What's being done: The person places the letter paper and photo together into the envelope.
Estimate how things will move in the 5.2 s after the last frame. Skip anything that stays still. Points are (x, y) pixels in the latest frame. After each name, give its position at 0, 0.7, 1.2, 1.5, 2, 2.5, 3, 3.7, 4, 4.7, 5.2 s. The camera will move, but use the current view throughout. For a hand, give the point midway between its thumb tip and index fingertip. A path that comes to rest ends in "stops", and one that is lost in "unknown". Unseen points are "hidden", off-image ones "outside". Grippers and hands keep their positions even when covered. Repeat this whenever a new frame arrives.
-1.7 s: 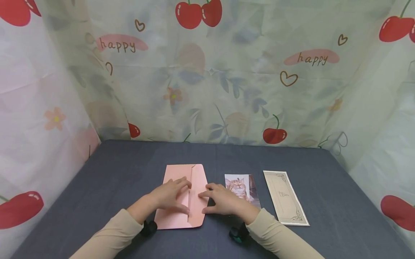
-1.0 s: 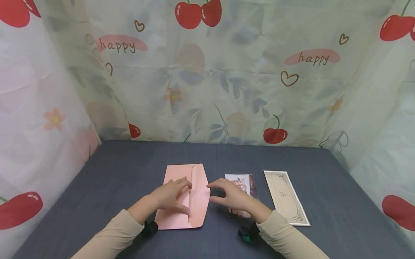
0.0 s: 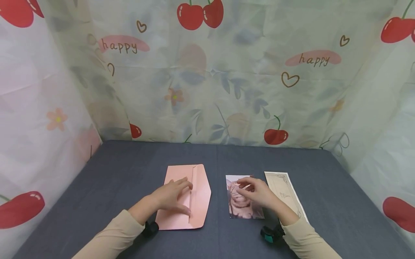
cat photo: (244, 196) (244, 196) (244, 196) (244, 196) (244, 196) (242, 194) (242, 188) (238, 185) (236, 185) (230, 186) (225, 187)
right hand: (236, 184) (254, 185) (255, 190) (254, 191) (254, 192) (253, 188) (254, 182) (250, 178) (248, 178) (243, 178) (237, 178)

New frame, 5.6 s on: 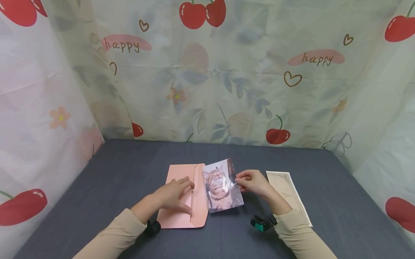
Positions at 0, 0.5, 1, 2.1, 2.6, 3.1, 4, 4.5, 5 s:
cat photo: (222, 186) (218, 188) (213, 188) (206, 190) (202, 191) (200, 191) stops
right hand: (235, 178) (230, 179) (226, 179) (219, 180) (215, 181) (213, 181) (208, 183) (206, 184) (204, 185)

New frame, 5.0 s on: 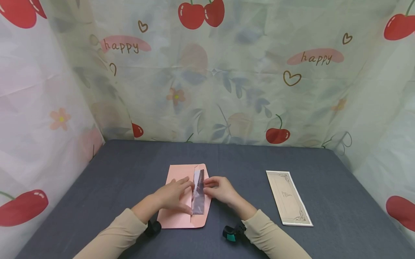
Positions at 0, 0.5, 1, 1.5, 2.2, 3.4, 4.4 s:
right hand: (204, 184) (201, 184) (199, 184) (197, 184) (196, 184) (216, 180) (261, 175)

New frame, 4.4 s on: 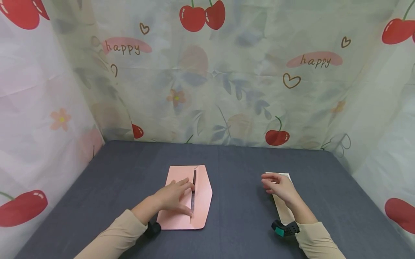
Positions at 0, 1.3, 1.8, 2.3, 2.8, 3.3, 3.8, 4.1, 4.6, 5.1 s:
cream letter paper with ornate border: (287, 199) (287, 199) (287, 198) (286, 198) (284, 194) (281, 190) (279, 188) (276, 186) (271, 184) (264, 185)
right hand: (260, 176) (291, 187) (291, 192) (293, 189) (292, 185) (289, 180) (287, 178) (284, 175) (279, 173) (272, 173)

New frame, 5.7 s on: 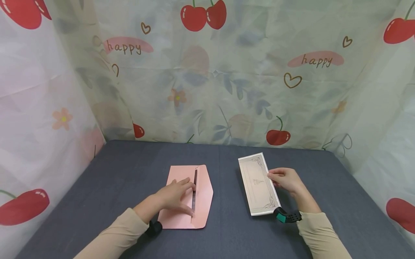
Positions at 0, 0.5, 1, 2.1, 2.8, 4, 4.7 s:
cream letter paper with ornate border: (259, 183) (252, 185) (245, 185) (232, 188) (224, 189) (214, 191) (210, 191)
right hand: (266, 171) (260, 172) (254, 173) (240, 175) (232, 176) (223, 179) (220, 179)

